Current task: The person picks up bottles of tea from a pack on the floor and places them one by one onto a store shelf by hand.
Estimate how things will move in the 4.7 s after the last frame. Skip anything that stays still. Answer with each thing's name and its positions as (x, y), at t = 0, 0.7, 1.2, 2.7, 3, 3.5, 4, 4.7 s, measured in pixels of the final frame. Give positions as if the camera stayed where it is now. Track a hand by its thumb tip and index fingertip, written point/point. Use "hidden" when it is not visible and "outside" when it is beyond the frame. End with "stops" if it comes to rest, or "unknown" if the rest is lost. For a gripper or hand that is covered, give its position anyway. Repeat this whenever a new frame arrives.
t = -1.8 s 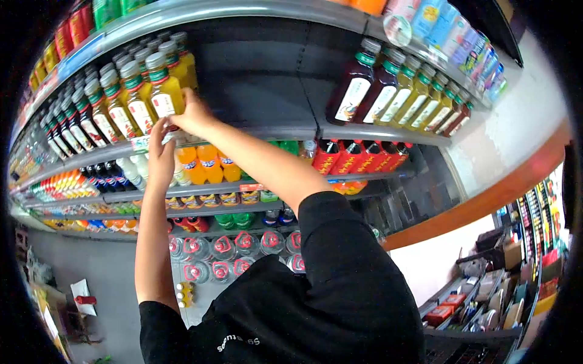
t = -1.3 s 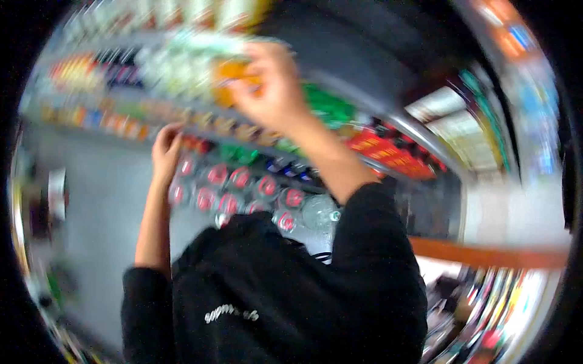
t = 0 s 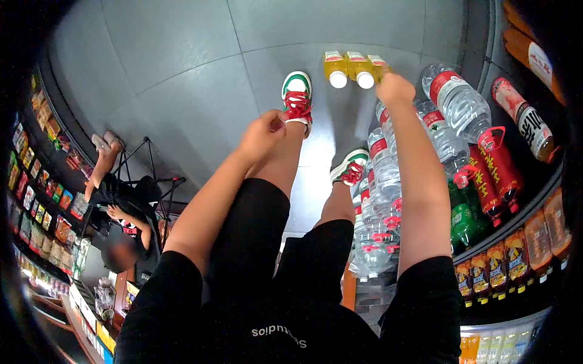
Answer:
yellow tea bottle with white cap: (379, 69) outside outside outside outside outside stops
left hand: (283, 131)/(285, 121) (379, 362)/(407, 351) outside unknown
right hand: (377, 84)/(385, 66) outside outside outside outside outside (399, 353)/(405, 344) (364, 89)/(371, 73)

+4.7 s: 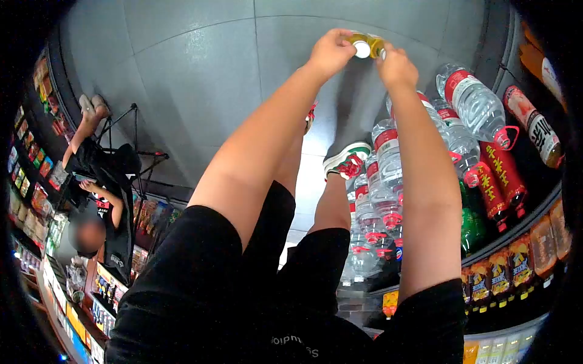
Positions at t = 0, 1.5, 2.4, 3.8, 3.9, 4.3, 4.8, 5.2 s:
yellow tea bottle with white cap: (375, 46) outside outside outside outside hidden hidden hidden
left hand: (355, 49)/(351, 36) outside outside outside outside outside (326, 322)/(332, 316) (303, 144)/(309, 139)
right hand: (377, 61)/(385, 46) outside outside outside outside outside (377, 330)/(382, 320) (374, 98)/(380, 67)

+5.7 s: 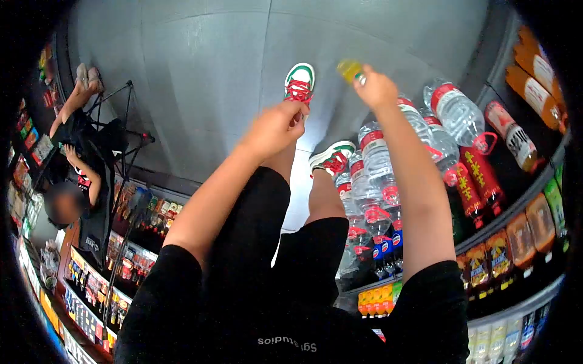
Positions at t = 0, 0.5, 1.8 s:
yellow tea bottle with white cap: (352, 72) (376, 363) outside
left hand: (303, 126)/(303, 113) outside/(391, 340) outside
right hand: (357, 82)/(364, 71) outside outside

